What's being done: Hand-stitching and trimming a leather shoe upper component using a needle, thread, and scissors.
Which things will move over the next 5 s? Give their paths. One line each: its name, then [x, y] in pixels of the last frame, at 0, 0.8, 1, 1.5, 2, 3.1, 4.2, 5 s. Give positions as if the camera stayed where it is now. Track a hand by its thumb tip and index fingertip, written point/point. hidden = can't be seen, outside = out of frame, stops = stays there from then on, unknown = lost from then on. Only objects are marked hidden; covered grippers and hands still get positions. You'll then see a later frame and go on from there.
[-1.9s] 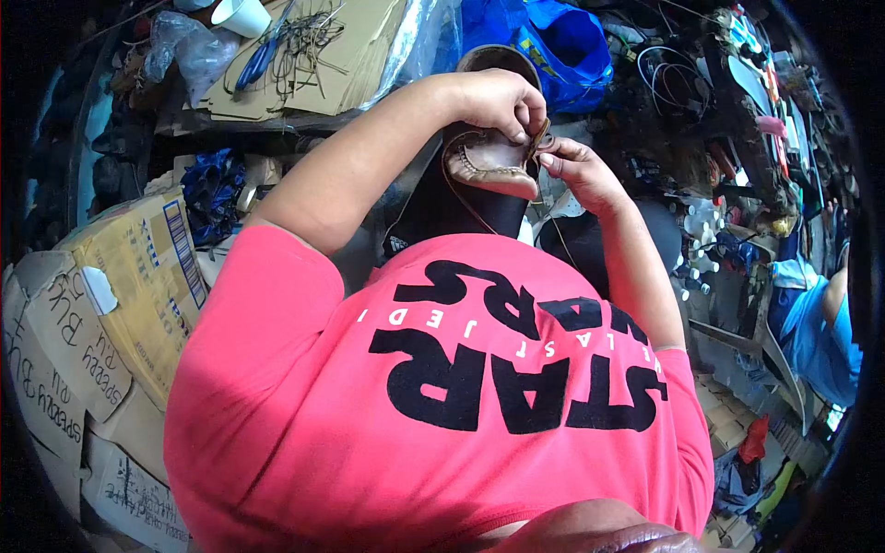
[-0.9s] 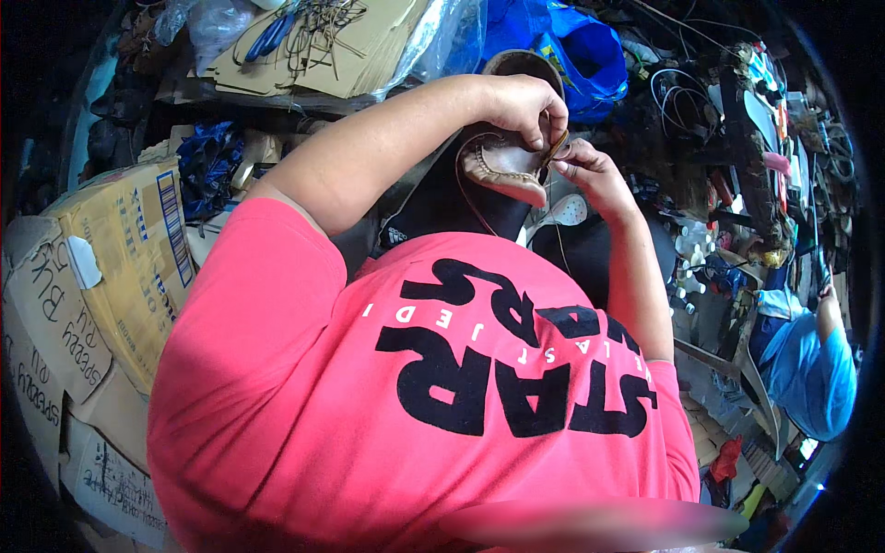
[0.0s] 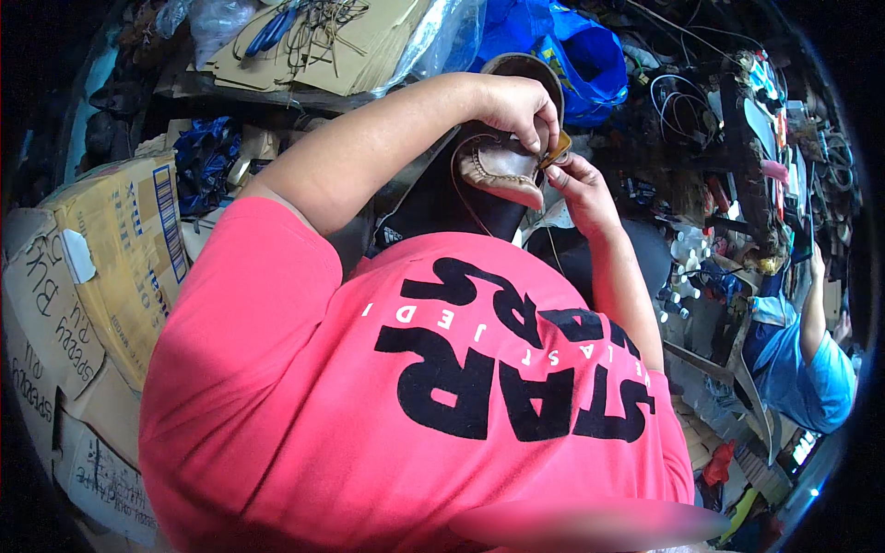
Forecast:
brown leather shoe: [509, 148] [505, 141] [501, 141] [496, 122] [483, 115] [506, 123] [504, 112] [497, 108]
needle with tan thread: [543, 166] [550, 164] [538, 157] [509, 130] [456, 87] [522, 145] [517, 130] [501, 131]
left hand: [529, 150]/[548, 146] [530, 147]/[544, 139] [528, 145]/[540, 138] [495, 134]/[496, 125] [451, 44]/[458, 54] [510, 141]/[515, 135] [507, 128]/[512, 123] [499, 127]/[503, 120]
right hand: [551, 170]/[546, 162] [556, 174]/[555, 167] [541, 163]/[543, 161] [500, 160]/[525, 100] [500, 155]/[509, 97] [545, 162]/[550, 122] [519, 156]/[540, 132] [517, 149]/[524, 126]

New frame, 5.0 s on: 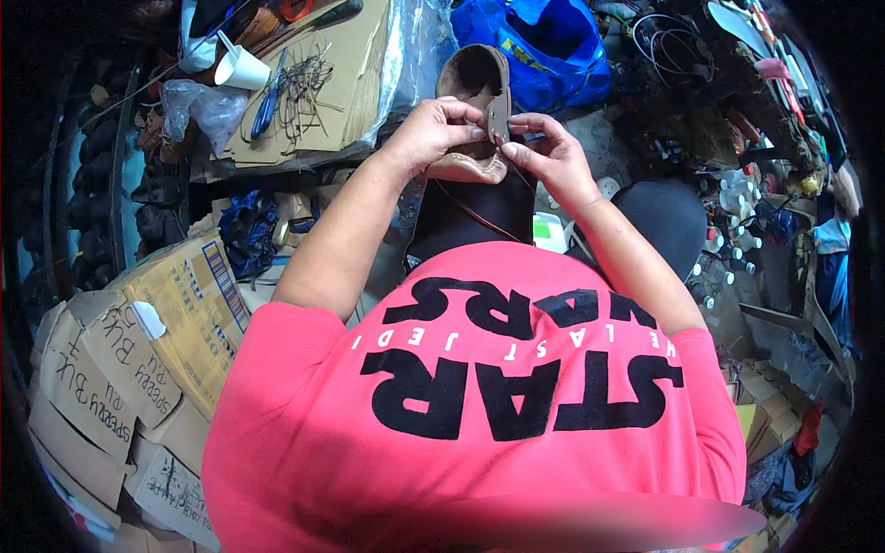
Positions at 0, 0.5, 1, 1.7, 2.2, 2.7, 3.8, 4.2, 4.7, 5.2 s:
brown leather shoe: [477, 116] [481, 114] [480, 122] [473, 132] [471, 133] [472, 133] [500, 137] [491, 138] [478, 130] [468, 140]
needle with tan thread: [489, 135] [516, 127] [562, 105] [542, 136] [514, 148] [509, 148] [542, 142] [540, 146] [476, 146] [396, 151]
left hand: [484, 133]/[488, 125] [507, 120]/[492, 99] [502, 120]/[494, 114] [489, 156]/[497, 140] [487, 155]/[493, 140] [488, 154]/[499, 135] [517, 138]/[527, 128] [514, 135]/[524, 124] [481, 153]/[485, 140] [376, 156]/[375, 152]
right hand: [508, 148]/[510, 124] [516, 132]/[516, 132] [594, 89]/[590, 92] [561, 149]/[551, 136] [530, 155]/[524, 146] [526, 153]/[520, 144] [543, 139]/[535, 138] [549, 146]/[549, 143] [512, 171]/[513, 137] [494, 172]/[489, 115]

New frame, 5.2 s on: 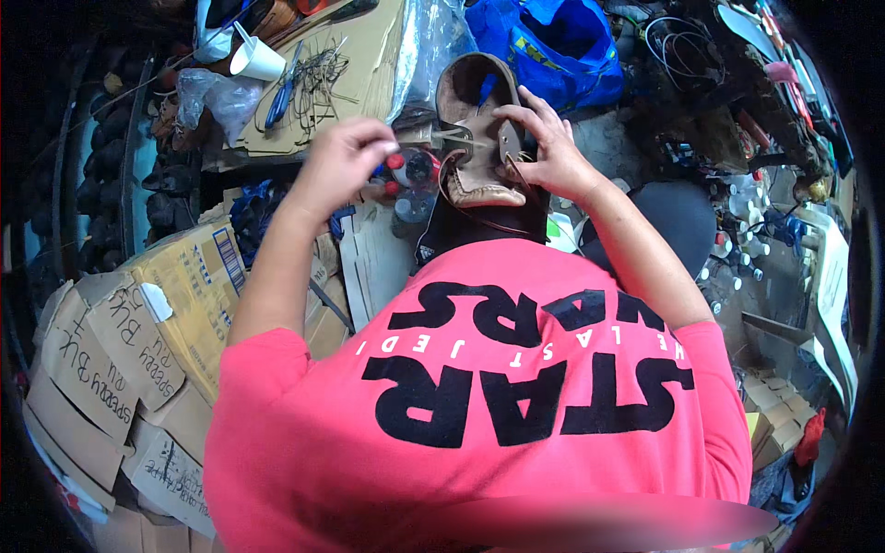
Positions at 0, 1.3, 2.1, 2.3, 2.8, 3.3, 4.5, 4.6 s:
brown leather shoe: [480, 135] [485, 121] [491, 111] stops
needle with tan thread: [408, 144] [526, 168] [623, 162] [625, 148] [628, 115] [699, 158] [530, 137] [531, 138]
left hand: [389, 148]/[387, 144] [499, 148]/[488, 125] [501, 117]/[493, 106] [507, 121]/[497, 111] [506, 120]/[492, 111] [505, 121]/[495, 111] [506, 142]/[517, 119] [507, 142]/[519, 119]
right hand: [505, 167]/[501, 111] [533, 183]/[532, 185] [772, 153]/[765, 134] [611, 122]/[604, 110] [639, 112]/[639, 113] [763, 154]/[765, 146] [541, 147]/[538, 140] [538, 145]/[536, 140]

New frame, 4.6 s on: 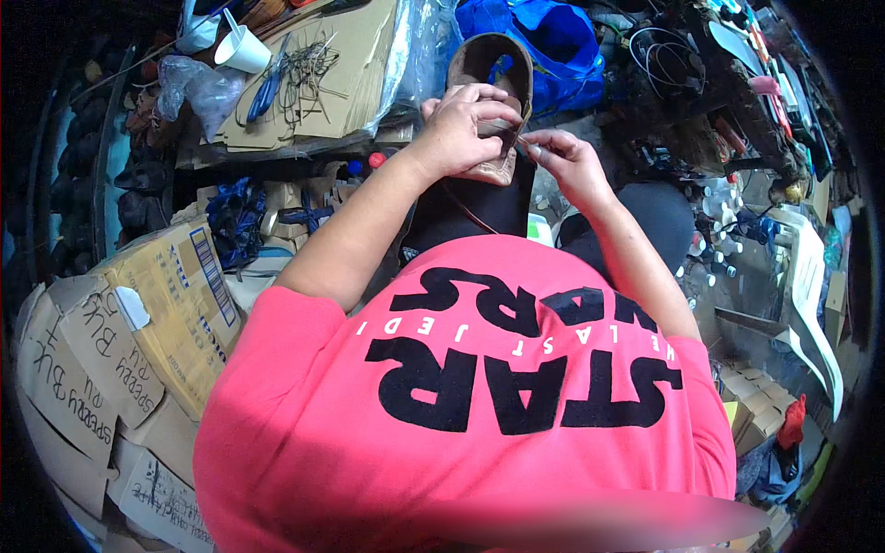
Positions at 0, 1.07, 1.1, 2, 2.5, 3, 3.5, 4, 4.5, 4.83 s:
brown leather shoe: [489, 111] [569, 206] [568, 205] [580, 226] [580, 226] [580, 226] [580, 226] [585, 230] [570, 193] [578, 197]
needle with tan thread: [520, 140] [261, 37] [269, 40] [603, 191] [678, 250] [435, 126] [593, 224] [565, 197] [533, 170] [577, 190]
left hand: [497, 143]/[510, 121] [247, 45]/[251, 40] [263, 50]/[265, 45] [573, 242]/[542, 233] [676, 214]/[685, 210] [385, 111]/[386, 103] [554, 215]/[563, 191] [574, 115]/[564, 164] [539, 167]/[530, 176] [610, 320]/[610, 308]
right hand: [528, 147]/[525, 142] [598, 235]/[601, 177] [600, 235]/[600, 179] [650, 207]/[640, 186] [699, 263]/[704, 257] [733, 285]/[728, 279] [630, 278]/[636, 242] [659, 152]/[642, 164] [668, 244]/[656, 237] [634, 275]/[616, 255]

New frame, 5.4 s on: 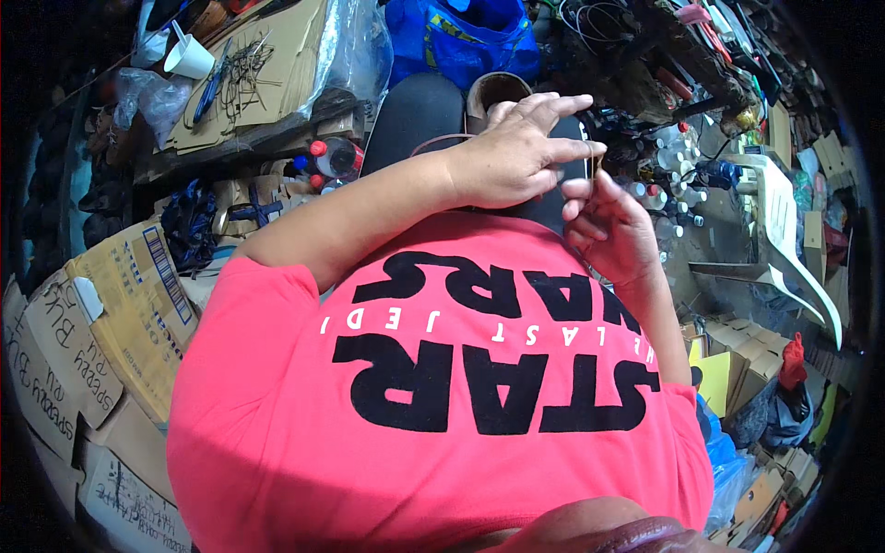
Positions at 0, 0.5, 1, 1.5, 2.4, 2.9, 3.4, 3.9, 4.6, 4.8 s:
brown leather shoe: [498, 100] [498, 100] [498, 100] [498, 100] [405, 95] [415, 111] [430, 114] stops
needle with tan thread: [590, 159] [518, 132] [401, 58] [547, 242] hidden hidden hidden hidden hidden hidden
left hand: [561, 176]/[600, 160] [477, 90]/[424, 95] [391, 53]/[376, 65] [517, 281]/[482, 257] [428, 124]/[425, 102] [427, 131]/[423, 125] [436, 156]/[433, 144] [231, 93]/[214, 90] [215, 95]/[207, 104] [219, 94]/[210, 99]
right hand: [611, 171]/[574, 182] [581, 184]/[564, 185] [611, 230]/[605, 246] [584, 133]/[580, 158] [444, 81]/[448, 96] [456, 113]/[459, 124] [504, 89]/[495, 85] [500, 80]/[485, 86] unknown

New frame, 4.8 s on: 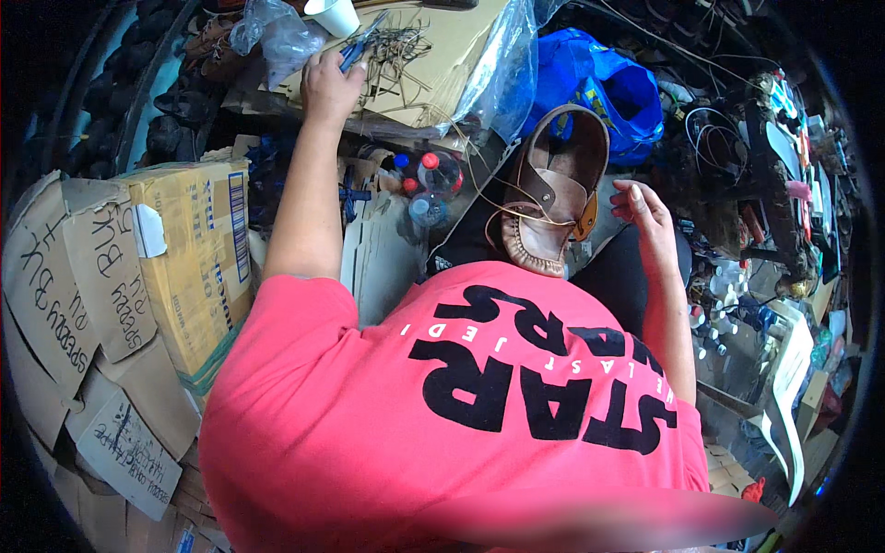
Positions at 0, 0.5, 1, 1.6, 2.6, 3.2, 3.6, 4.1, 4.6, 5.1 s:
brown leather shoe: [556, 191] [556, 191] [556, 191] [556, 191] [556, 191] [594, 195] [617, 199] [623, 177] [576, 176] [577, 173]
blue-handled scissors: [357, 48] [350, 40] [366, 42] [367, 51] [336, 37] [402, 27] [711, 126] [710, 268] [631, 176] [647, 210]
left hand: [353, 63]/[341, 63] [344, 50]/[344, 37] [350, 48]/[364, 28] [374, 54]/[371, 39] [318, 36]/[330, 25] [376, 6]/outside [606, 160]/[616, 130] [602, 209]/[616, 190] [569, 239]/[582, 213] [580, 205]/[580, 195]
right hand: [633, 188]/[615, 183] [631, 188]/[613, 185] [634, 163]/[624, 157] [402, 72]/[382, 30] [399, 62]/[389, 37] [440, 10]/[418, 17] [712, 147]/[698, 128] [720, 282]/[702, 259] [598, 204]/[624, 167] [651, 223]/[637, 197]

